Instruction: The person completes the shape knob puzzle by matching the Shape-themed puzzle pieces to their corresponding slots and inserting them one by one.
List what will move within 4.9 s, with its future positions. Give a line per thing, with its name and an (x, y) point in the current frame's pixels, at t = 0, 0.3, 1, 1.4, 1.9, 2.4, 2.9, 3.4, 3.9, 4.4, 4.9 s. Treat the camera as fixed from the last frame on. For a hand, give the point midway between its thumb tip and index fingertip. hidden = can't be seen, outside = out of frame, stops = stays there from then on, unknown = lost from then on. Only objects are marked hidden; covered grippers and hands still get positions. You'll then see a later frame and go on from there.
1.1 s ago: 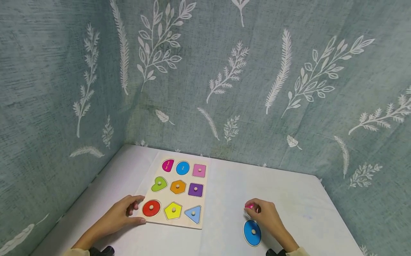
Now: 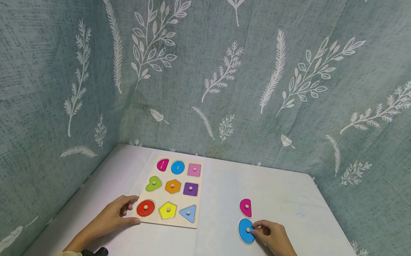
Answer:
blue oval puzzle piece: (247, 231) (246, 231) (246, 231) (243, 225) (237, 219) (230, 214) (224, 209) (217, 203) (210, 197) (203, 192) (199, 185)
right hand: (245, 228) (243, 229) (240, 229) (238, 224) (233, 219) (226, 214) (220, 209) (212, 203) (205, 197) (200, 192) (194, 185)

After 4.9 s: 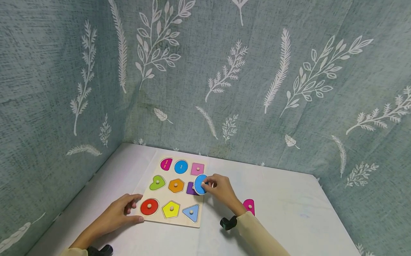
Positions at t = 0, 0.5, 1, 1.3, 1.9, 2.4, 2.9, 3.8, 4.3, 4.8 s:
blue oval puzzle piece: (202, 184) (197, 180) (194, 177) (191, 175) (185, 173) (181, 170) (180, 168) stops
right hand: (197, 184) (193, 180) (189, 177) (187, 175) (181, 173) (177, 169) stops

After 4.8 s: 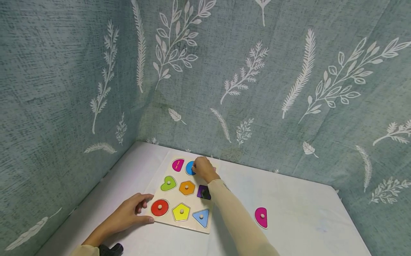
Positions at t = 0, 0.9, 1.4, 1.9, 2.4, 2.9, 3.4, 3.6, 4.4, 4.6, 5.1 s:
right hand: (189, 168) (188, 167) (188, 168) (188, 167) (203, 170) (228, 183) (244, 200) (250, 206) (256, 215) stops

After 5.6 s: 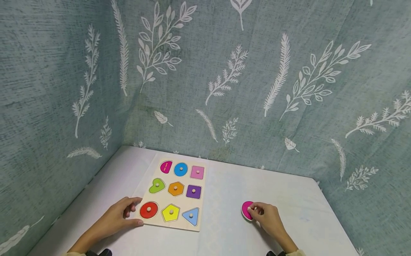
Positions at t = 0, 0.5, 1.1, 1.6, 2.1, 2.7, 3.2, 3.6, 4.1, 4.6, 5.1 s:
magenta semicircle puzzle piece: (248, 210) (242, 207) (232, 202) (226, 196) (216, 190) (201, 185) (192, 183) (185, 182) (178, 182) (172, 178) (170, 175)
right hand: (243, 208) (238, 205) (228, 200) (221, 196) (212, 189) (197, 185) (187, 183) (180, 182) (173, 181) (168, 177) (167, 175)

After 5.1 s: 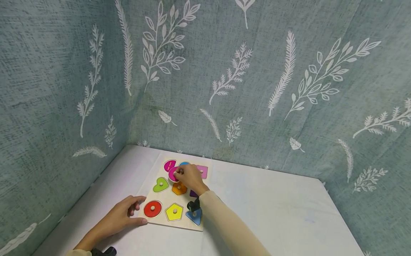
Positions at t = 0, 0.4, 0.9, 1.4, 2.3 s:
magenta semicircle puzzle piece: (174, 174) (171, 171) (169, 171) (171, 170) (170, 167)
right hand: (170, 174) (167, 170) (166, 170) (168, 170) (166, 166)

